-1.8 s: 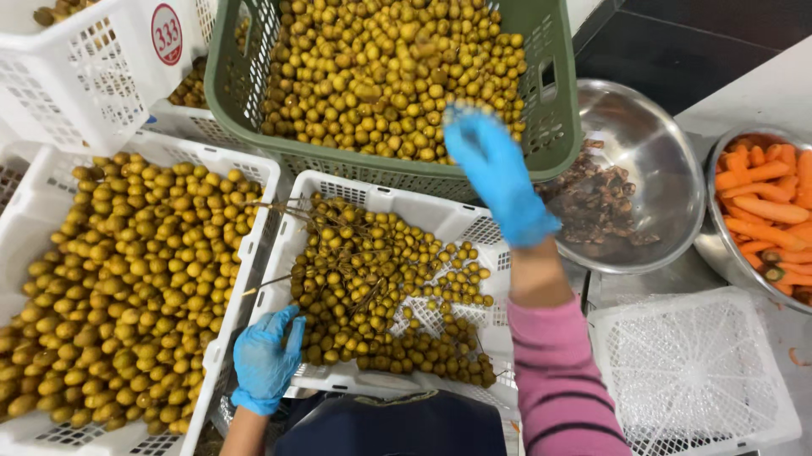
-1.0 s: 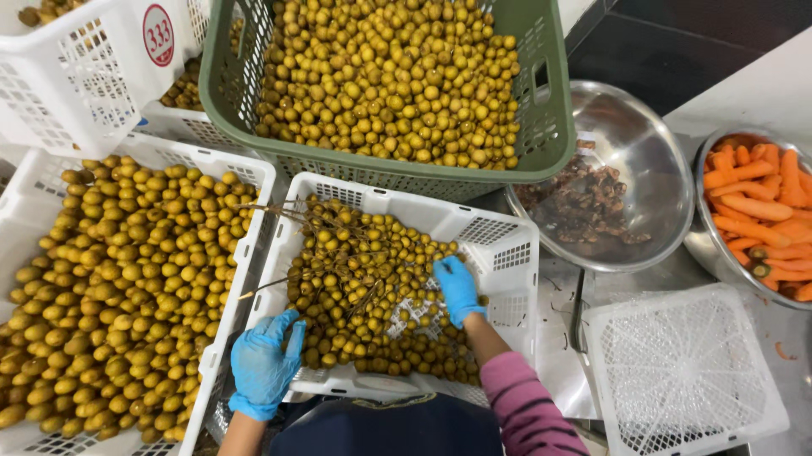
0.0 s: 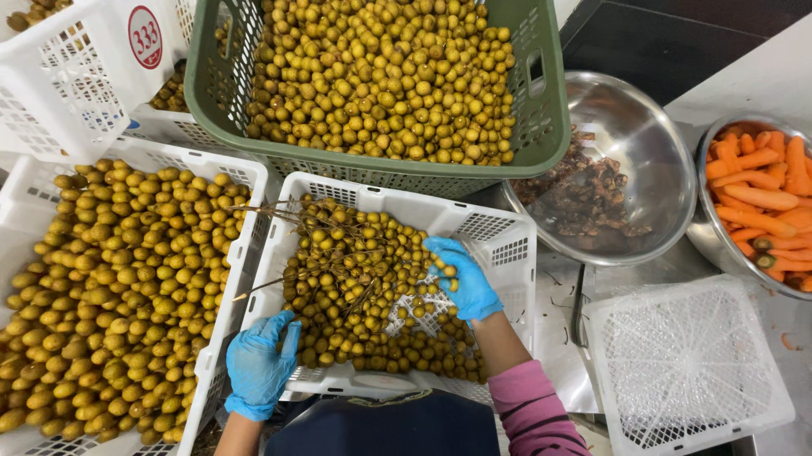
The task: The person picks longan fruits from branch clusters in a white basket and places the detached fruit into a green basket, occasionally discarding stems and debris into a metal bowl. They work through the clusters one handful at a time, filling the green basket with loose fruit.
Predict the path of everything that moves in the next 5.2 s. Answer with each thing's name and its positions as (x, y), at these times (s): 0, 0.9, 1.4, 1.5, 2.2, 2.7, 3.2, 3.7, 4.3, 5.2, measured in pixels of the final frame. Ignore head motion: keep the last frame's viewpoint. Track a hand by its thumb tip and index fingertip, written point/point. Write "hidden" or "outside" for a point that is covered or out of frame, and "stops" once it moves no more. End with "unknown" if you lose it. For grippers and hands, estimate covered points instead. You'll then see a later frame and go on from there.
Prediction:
handful of longans: (444, 271) (424, 263) (388, 36) hidden hidden hidden hidden hidden hidden hidden
handful of longans: hidden hidden hidden hidden hidden (418, 267) (412, 279) (406, 303) (417, 271) (431, 270)
left hand: (297, 326)/(291, 316) (282, 313)/(274, 305) (280, 313)/(274, 304) (282, 308)/(274, 300) (291, 326)/(283, 318) (290, 333)/(283, 324) (327, 320)/(323, 300) (392, 295)/(391, 301) (354, 248)/(362, 247) (384, 276)/(392, 270)
right hand: (443, 251)/(434, 241) (411, 260)/(413, 251) (392, 115)/(399, 94) (382, 159)/(381, 156) (394, 267)/(385, 246) (435, 244)/(409, 249) (428, 253)/(406, 268) (404, 272)/(394, 307) (433, 250)/(409, 244) (435, 252)/(430, 249)

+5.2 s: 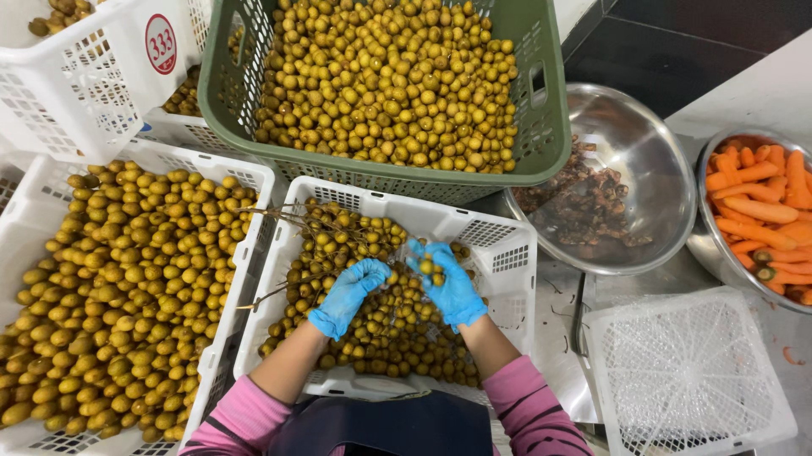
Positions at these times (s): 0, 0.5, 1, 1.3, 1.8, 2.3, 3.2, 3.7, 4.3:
handful of longans: (430, 270) (405, 280) (418, 167) hidden hidden hidden hidden hidden hidden
left hand: (385, 274)/(393, 269) (383, 283)/(384, 276) (369, 273)/(370, 272) (366, 276)/(359, 275) (374, 275)/(374, 273) (264, 174)/(259, 171) (91, 128)/(85, 126) (199, 178)/(195, 176) (289, 196)/(287, 194)
right hand: (435, 252)/(430, 249) (388, 282)/(390, 281) (432, 145)/(428, 147) (393, 26)/(424, 8) (324, 80)/(346, 60) (334, 49)/outside outside (263, 31)/(275, 9) outside

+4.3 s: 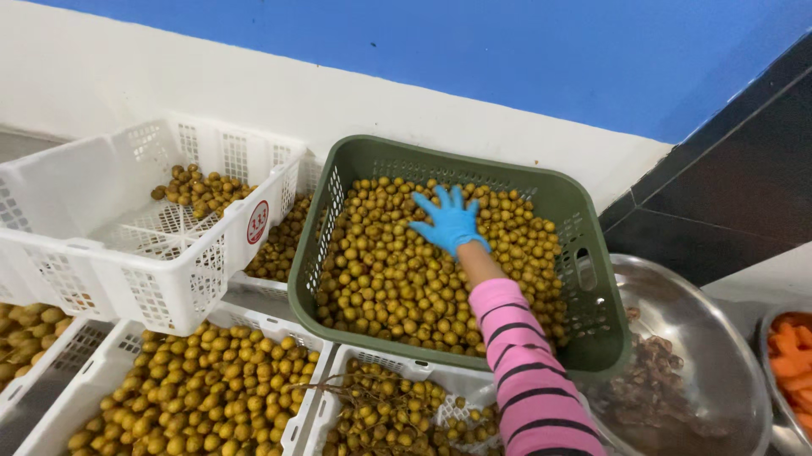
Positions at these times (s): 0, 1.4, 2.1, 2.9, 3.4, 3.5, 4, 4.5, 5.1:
left hand: (382, 441)/(379, 436) outside outside outside outside outside outside outside outside
right hand: (409, 228)/(413, 196) outside outside outside outside outside outside outside outside

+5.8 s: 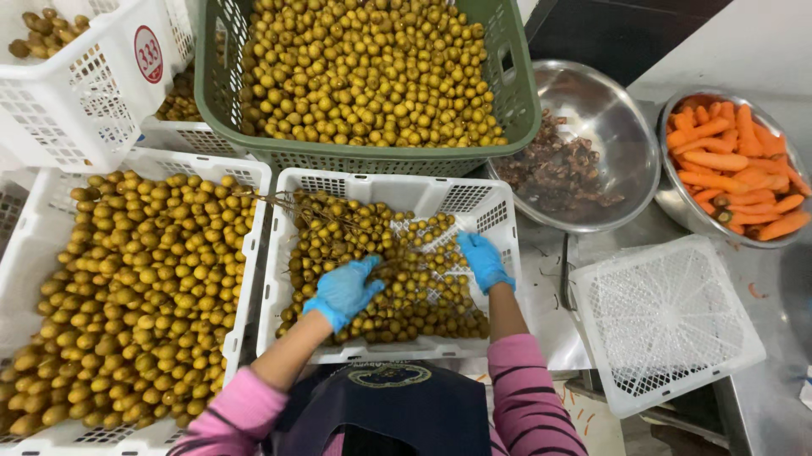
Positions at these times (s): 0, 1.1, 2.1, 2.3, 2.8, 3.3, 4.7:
longan branch cluster: (388, 263) (368, 236) (384, 238) (383, 241) (385, 245) (395, 244) (366, 241)
handful of longans: hidden (384, 289) (405, 280) (411, 291) (407, 279) hidden (420, 269)
left hand: (384, 285)/(375, 264) (368, 235)/(374, 235) (371, 225)/(381, 232) (362, 214)/(371, 220) (387, 237)/(392, 241) (411, 269)/(413, 270) (357, 231)/(363, 233)
right hand: (452, 225)/(454, 227) (409, 261)/(385, 250) (423, 240)/(384, 237) (412, 254)/(378, 243) (402, 254)/(389, 239) (416, 233)/(411, 222) (432, 241)/(413, 243)

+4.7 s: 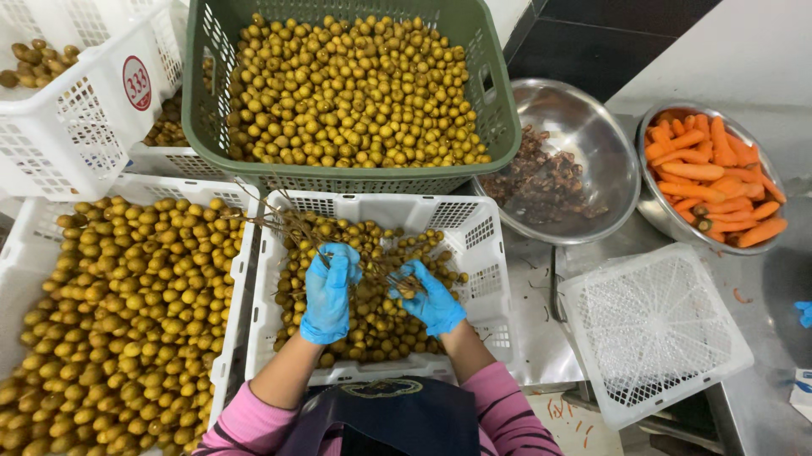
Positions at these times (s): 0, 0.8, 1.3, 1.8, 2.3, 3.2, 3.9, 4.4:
longan branch cluster: (355, 260) (366, 283) (350, 255) (350, 262) (359, 295) (369, 251) (375, 250) (386, 265)
handful of longans: (406, 288) (394, 290) (385, 291) (376, 275) hidden hidden (401, 266) hidden
left hand: (341, 254)/(347, 255) (389, 312)/(390, 314) (328, 255)/(337, 257) (341, 267)/(350, 266) (351, 292)/(359, 290) (389, 279)/(392, 268) (379, 242)/(389, 243) (406, 271)/(408, 267)
right hand: (417, 260)/(398, 262) (408, 231)/(411, 233) (372, 273)/(365, 250) (385, 259)/(363, 254) (403, 234)/(401, 254) (382, 257)/(381, 244) (397, 271)/(394, 254) (392, 260)/(382, 254)

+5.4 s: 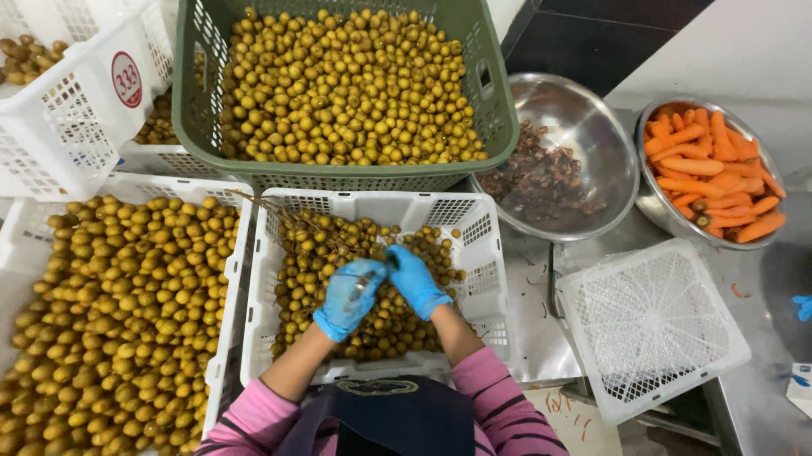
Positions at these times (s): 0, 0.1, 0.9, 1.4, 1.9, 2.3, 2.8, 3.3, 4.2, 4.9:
longan branch cluster: (365, 269) (355, 259) (364, 283) (349, 265) (348, 263) (352, 266) (357, 269) (356, 264) (369, 264) (367, 275)
handful of longans: hidden hidden hidden hidden (394, 299) (391, 289) (399, 285) (406, 281) hidden (404, 291)
left hand: (377, 270)/(381, 265) (350, 252)/(356, 252) (380, 285)/(385, 282) (366, 270)/(375, 276) (351, 253)/(366, 261) (355, 260)/(366, 266) (355, 257)/(371, 267) (351, 248)/(364, 260) (375, 259)/(383, 265) (380, 269)/(387, 276)
right hand: (382, 264)/(376, 253) (387, 265)/(387, 260) (394, 253)/(405, 252) (417, 237)/(418, 240) (397, 277)/(374, 283) (388, 277)/(376, 277) (392, 258)/(380, 238) (402, 259)/(391, 256) (388, 254)/(381, 244) (384, 302)/(375, 291)

